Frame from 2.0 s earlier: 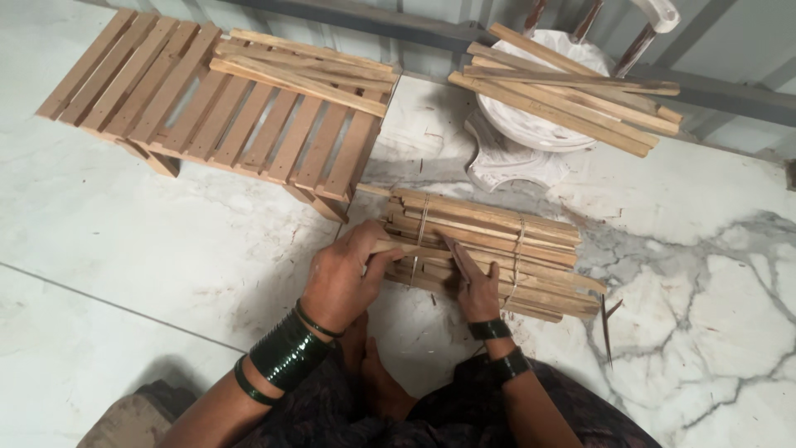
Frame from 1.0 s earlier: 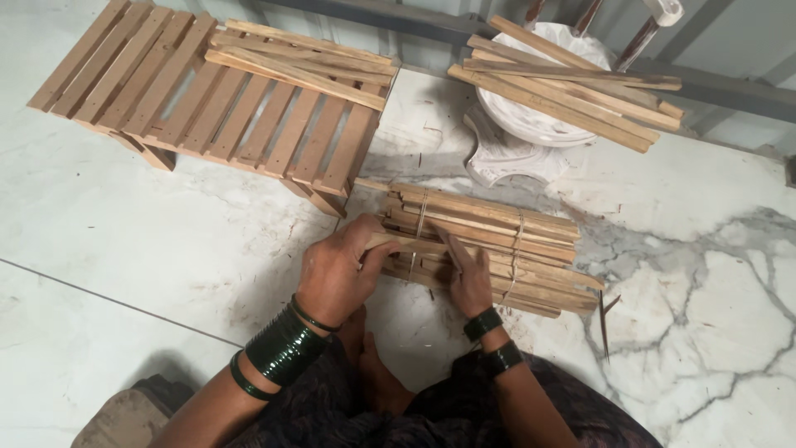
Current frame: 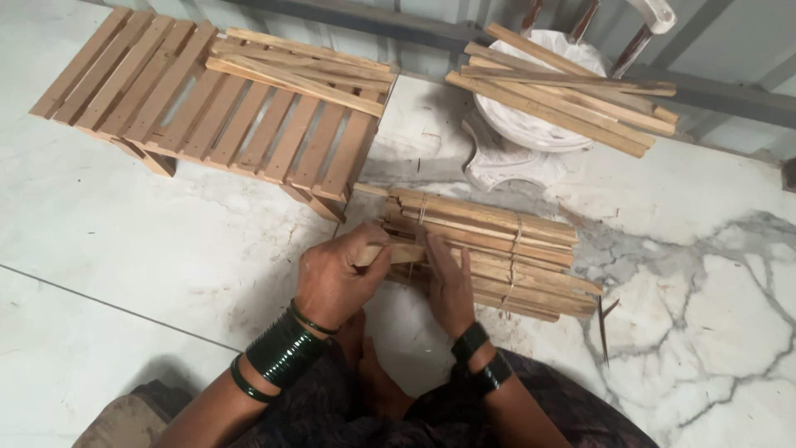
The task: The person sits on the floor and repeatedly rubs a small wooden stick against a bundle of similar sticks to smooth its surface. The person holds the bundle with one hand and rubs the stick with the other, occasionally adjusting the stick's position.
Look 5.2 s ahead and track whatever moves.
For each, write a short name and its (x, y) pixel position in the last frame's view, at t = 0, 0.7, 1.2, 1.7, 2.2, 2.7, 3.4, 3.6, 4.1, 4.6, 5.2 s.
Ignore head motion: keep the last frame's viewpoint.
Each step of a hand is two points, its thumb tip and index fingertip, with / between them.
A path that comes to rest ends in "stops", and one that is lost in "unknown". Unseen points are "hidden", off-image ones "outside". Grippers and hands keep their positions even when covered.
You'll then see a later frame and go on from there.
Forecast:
wooden stick: (400, 254) (419, 262) (414, 261) (413, 276) (416, 280) (422, 287) (427, 280) (424, 281) (429, 284) (428, 288) (422, 286)
piece of sandpaper: (427, 248) (465, 247) (460, 251) (442, 258) (445, 264) (448, 269) (472, 254) (451, 261) stops
left hand: (390, 247)/(383, 238) (406, 275)/(406, 261) (401, 267)/(399, 256) (415, 291)/(402, 273) (416, 295)/(403, 281) (417, 301)/(413, 288) (414, 298)/(411, 286) (416, 295)/(411, 284) (415, 304)/(411, 290) (417, 309)/(411, 300) (411, 300)/(402, 296)
right hand: (441, 274)/(429, 237) (478, 262)/(470, 230) (481, 279)/(464, 240) (463, 280)/(450, 252) (465, 294)/(449, 258) (471, 288)/(454, 260) (486, 275)/(470, 239) (476, 282)/(457, 252) (480, 281)/(453, 260) (478, 284)/(453, 265) (475, 283)/(459, 252)

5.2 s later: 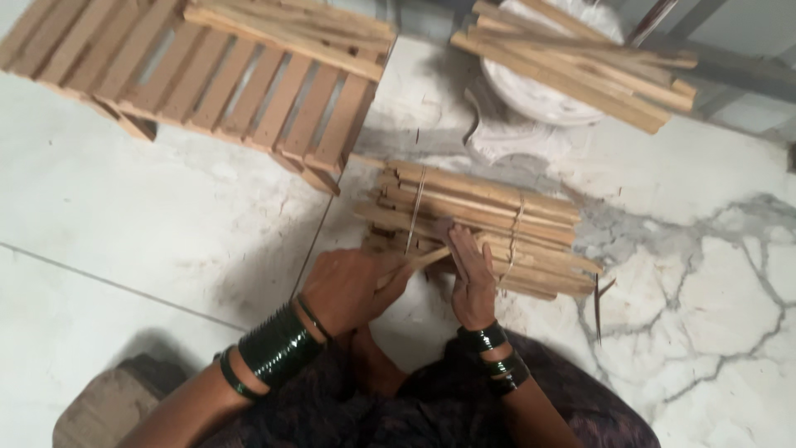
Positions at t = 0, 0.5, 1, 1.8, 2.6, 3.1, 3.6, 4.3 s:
wooden stick: (420, 261) (424, 253) (420, 253) (474, 251) (457, 243) (432, 262) (446, 278) (434, 246)
piece of sandpaper: (449, 240) (491, 253) (466, 249) (471, 257) (458, 226) (435, 245) (415, 242) (450, 232)
left hand: (410, 276)/(400, 271) (402, 264)/(399, 263) (401, 267)/(398, 263) (405, 255)/(421, 257) (422, 299)/(419, 217) (415, 293)/(429, 268) (411, 302)/(447, 276) (397, 264)/(415, 245)
right hand: (472, 258)/(458, 226) (493, 271)/(495, 249) (475, 265)/(476, 236) (474, 271)/(467, 242) (471, 249)/(468, 218) (448, 255)/(436, 232) (434, 266)/(432, 240) (466, 247)/(449, 217)

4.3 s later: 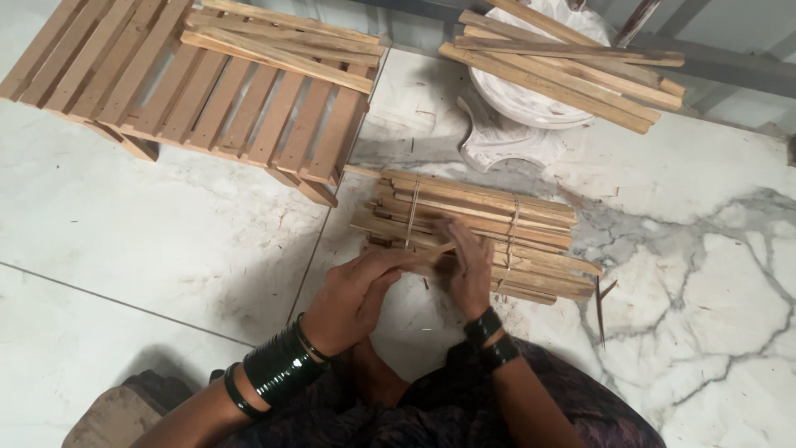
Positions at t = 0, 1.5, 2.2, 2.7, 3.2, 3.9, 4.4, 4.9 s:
wooden stick: (429, 254) (430, 252) (430, 255) (431, 254) (417, 258) (440, 258) (444, 272) (444, 266)
piece of sandpaper: (449, 239) (461, 243) (465, 246) (470, 245) (474, 247) (480, 249) (471, 260) (473, 260)
left hand: (394, 273)/(410, 253) (394, 267)/(405, 253) (387, 279)/(415, 268) (381, 280)/(416, 248) (380, 280)/(417, 244) (399, 298)/(449, 287) (409, 319)/(452, 334) (406, 303)/(454, 241)
right hand: (466, 253)/(447, 224) (479, 266)/(465, 228) (481, 276)/(462, 231) (483, 273)/(463, 230) (488, 267)/(466, 227) (468, 258)/(477, 217) (467, 274)/(461, 238) (451, 304)/(441, 269)

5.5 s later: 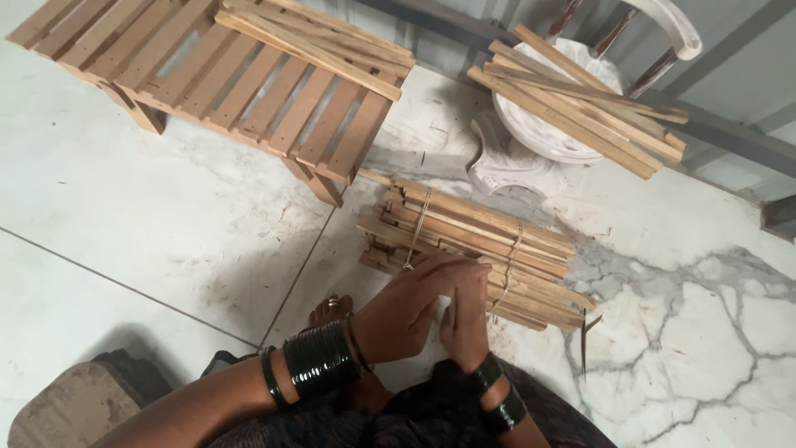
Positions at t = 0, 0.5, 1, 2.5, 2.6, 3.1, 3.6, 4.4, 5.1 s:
wooden stick: (458, 271) (460, 269) (463, 268) (472, 262) (471, 262) (464, 299) (437, 276) (428, 284) (424, 283)
piece of sandpaper: (471, 279) (470, 281) (470, 283) (476, 265) (475, 264) (471, 263) (453, 268) stops
left hand: (427, 303)/(479, 266) (458, 293)/(490, 259) (444, 279)/(477, 244) (416, 296)/(472, 273) (420, 289)/(469, 272) (472, 389)/(516, 388) (428, 325)/(409, 313) (383, 333)/(408, 313) (368, 327)/(399, 312)
right hand: (456, 302)/(456, 268) (429, 311)/(442, 273) (471, 289)/(475, 247) (480, 275)/(480, 238) (475, 271)/(478, 236) (473, 278)/(473, 235) (463, 292)/(457, 247) (465, 298)/(456, 256) (461, 294)/(450, 253)

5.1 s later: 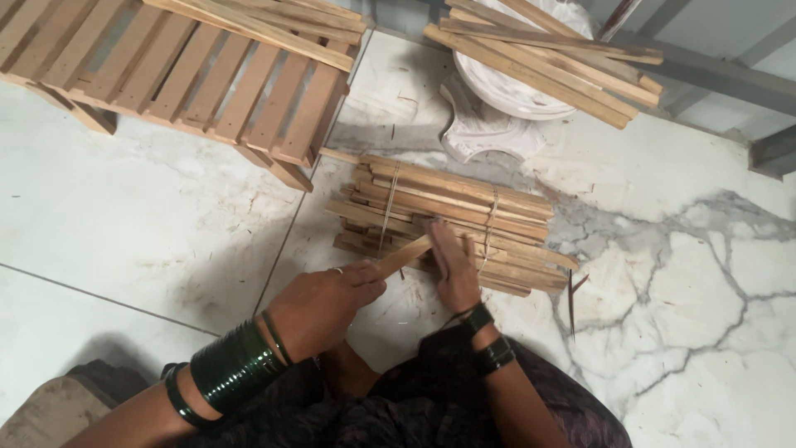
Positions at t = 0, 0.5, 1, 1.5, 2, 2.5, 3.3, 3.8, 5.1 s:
piece of sandpaper: (437, 245) (440, 239) (427, 232) (412, 247) (403, 247) (434, 240) (420, 240) (414, 241) (421, 233)
left hand: (347, 308)/(378, 290) (346, 298)/(373, 282) (368, 287)/(369, 277) (367, 278)/(373, 267) (348, 271)/(388, 266) (364, 281)/(382, 268) (374, 290)/(387, 259) (390, 308)/(387, 266) (365, 264)/(371, 270)
right hand: (446, 265)/(430, 225) (437, 264)/(431, 224) (453, 269)/(436, 229) (437, 264)/(427, 229) (424, 264)/(418, 231) (452, 260)/(440, 221) (446, 259)/(433, 229) stops

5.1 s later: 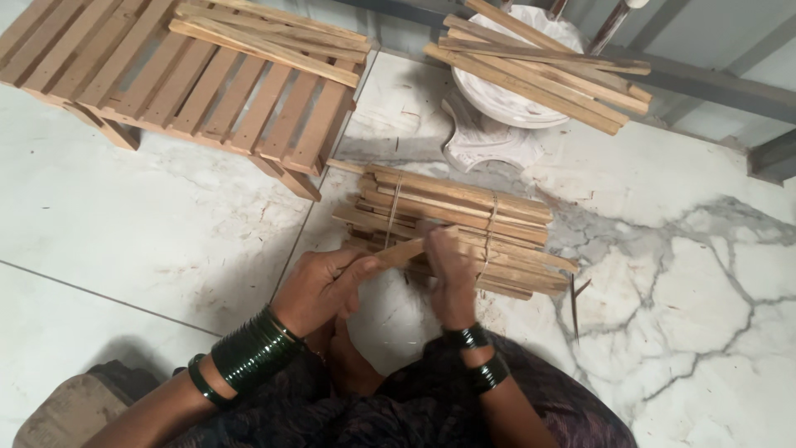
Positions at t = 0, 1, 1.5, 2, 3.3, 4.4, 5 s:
wooden stick: (398, 254) (397, 255) (398, 258) (395, 258) (476, 249) (408, 255) (411, 255)
piece of sandpaper: (428, 240) (412, 246) (417, 238) (416, 239) (460, 257) (459, 249) (458, 247)
left hand: (373, 262)/(379, 270) (383, 269)/(384, 280) (388, 272)/(391, 277) (377, 272)/(376, 259) (382, 280)/(386, 273) (356, 271)/(361, 258) (359, 274)/(372, 256)
right hand: (449, 268)/(436, 229) (431, 264)/(426, 232) (433, 261)/(432, 226) (441, 262)/(427, 232) (474, 255)/(460, 240) (466, 268)/(451, 234) (466, 269)/(456, 231)

